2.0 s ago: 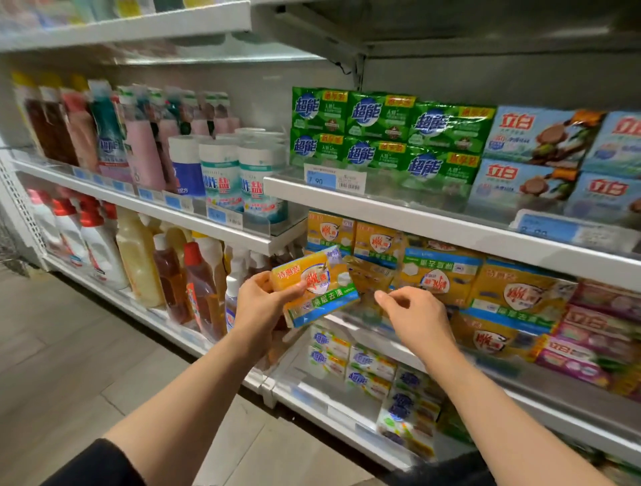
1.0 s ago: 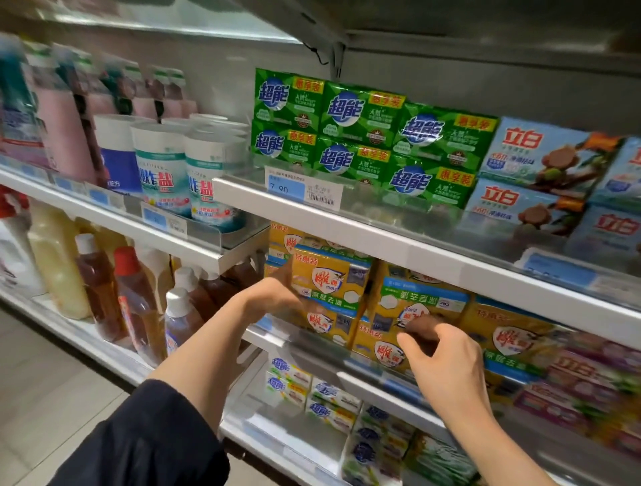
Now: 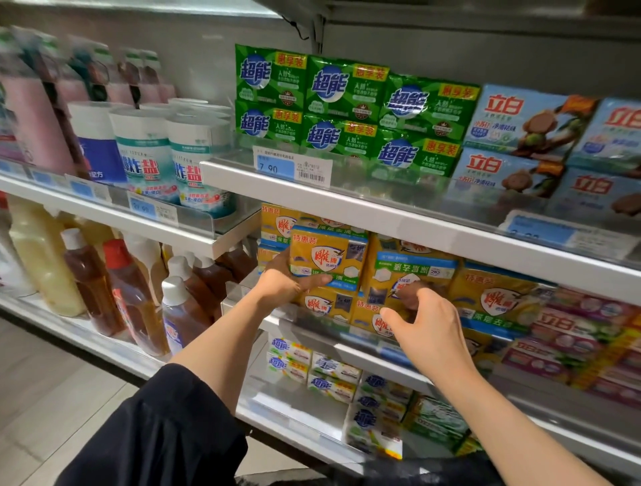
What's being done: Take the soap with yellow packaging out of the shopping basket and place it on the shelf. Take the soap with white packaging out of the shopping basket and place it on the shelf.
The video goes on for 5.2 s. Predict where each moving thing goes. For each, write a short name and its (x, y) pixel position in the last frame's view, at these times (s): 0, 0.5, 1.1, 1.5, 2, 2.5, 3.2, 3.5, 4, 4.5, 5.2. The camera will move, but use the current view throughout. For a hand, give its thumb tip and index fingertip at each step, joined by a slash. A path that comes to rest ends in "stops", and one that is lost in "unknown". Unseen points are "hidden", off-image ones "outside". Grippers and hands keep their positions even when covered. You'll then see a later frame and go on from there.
white Chaoneng soap pack: hidden hidden hidden hidden hidden hidden hidden outside (412, 477) (393, 429) (381, 414)
white and blue soap pack: hidden hidden hidden hidden hidden hidden hidden outside outside (275, 476) (326, 423)
left hand: (330, 281)/(320, 260) (328, 283)/(313, 264) (401, 321)/(353, 278) unknown
right hand: (385, 303)/(398, 295) (363, 311)/(377, 294) (488, 387)/(498, 332) unknown

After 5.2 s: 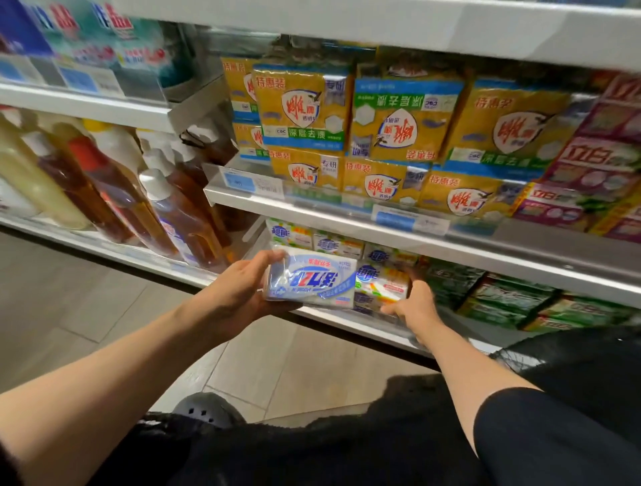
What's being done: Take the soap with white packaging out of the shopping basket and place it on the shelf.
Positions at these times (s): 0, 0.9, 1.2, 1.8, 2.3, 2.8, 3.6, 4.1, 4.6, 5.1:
white and blue soap pack: (311, 279) (634, 379) outside outside outside outside stops
left hand: (285, 258)/(299, 267) outside/(617, 327) outside (557, 380)/(553, 372) (574, 384)/(564, 370) (568, 380)/(563, 354) outside unknown
right hand: (380, 313)/(399, 293) outside outside outside outside outside outside unknown

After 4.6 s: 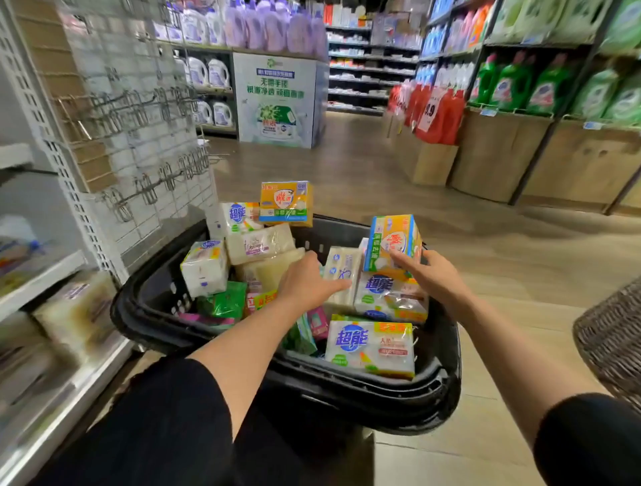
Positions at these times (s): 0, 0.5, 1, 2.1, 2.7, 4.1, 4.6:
yellow soap pack: (393, 245) (401, 245) (371, 231) hidden hidden hidden hidden
white and blue soap pack: (342, 274) (344, 272) (298, 227) hidden hidden hidden hidden
left hand: (350, 281)/(317, 259) (356, 281)/(344, 279) (307, 225)/(295, 217) unknown
right hand: (391, 258)/(397, 266) (397, 263)/(436, 247) (365, 265)/(401, 209) unknown

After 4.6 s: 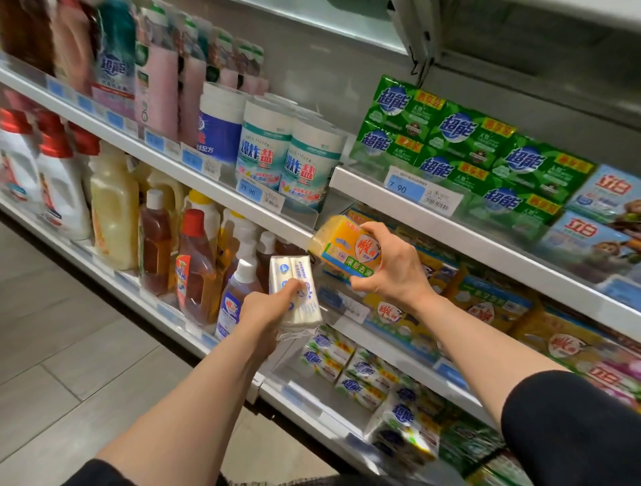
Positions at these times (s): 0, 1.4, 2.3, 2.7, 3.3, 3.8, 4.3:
yellow soap pack: (348, 248) (330, 268) (350, 280) stops
white and blue soap pack: (295, 291) (300, 298) outside outside outside outside outside
left hand: (302, 284)/(292, 296) (312, 321)/(293, 294) (577, 457)/(559, 449) outside outside outside outside
right hand: (349, 279)/(360, 231) (339, 273)/(334, 259) outside outside outside outside outside

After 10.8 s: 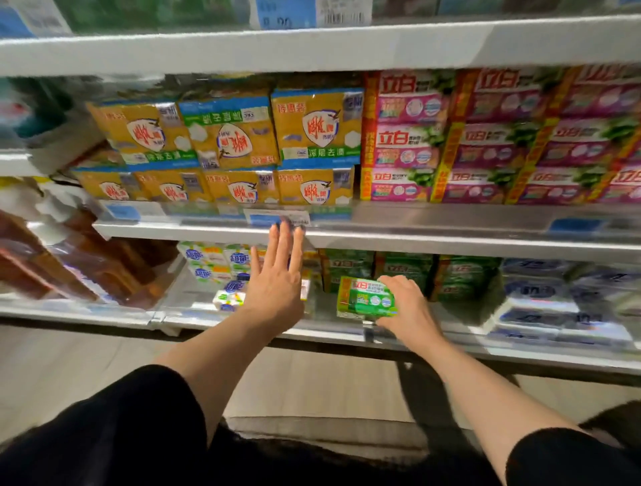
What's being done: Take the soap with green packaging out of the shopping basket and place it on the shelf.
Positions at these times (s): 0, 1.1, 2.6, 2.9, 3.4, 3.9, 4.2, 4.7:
green soap pack: (367, 299) (356, 319) hidden hidden hidden hidden hidden hidden
left hand: (294, 288)/(293, 224) (331, 318)/(336, 250) unknown
right hand: (378, 322)/(381, 279) (431, 325)/(440, 291) unknown

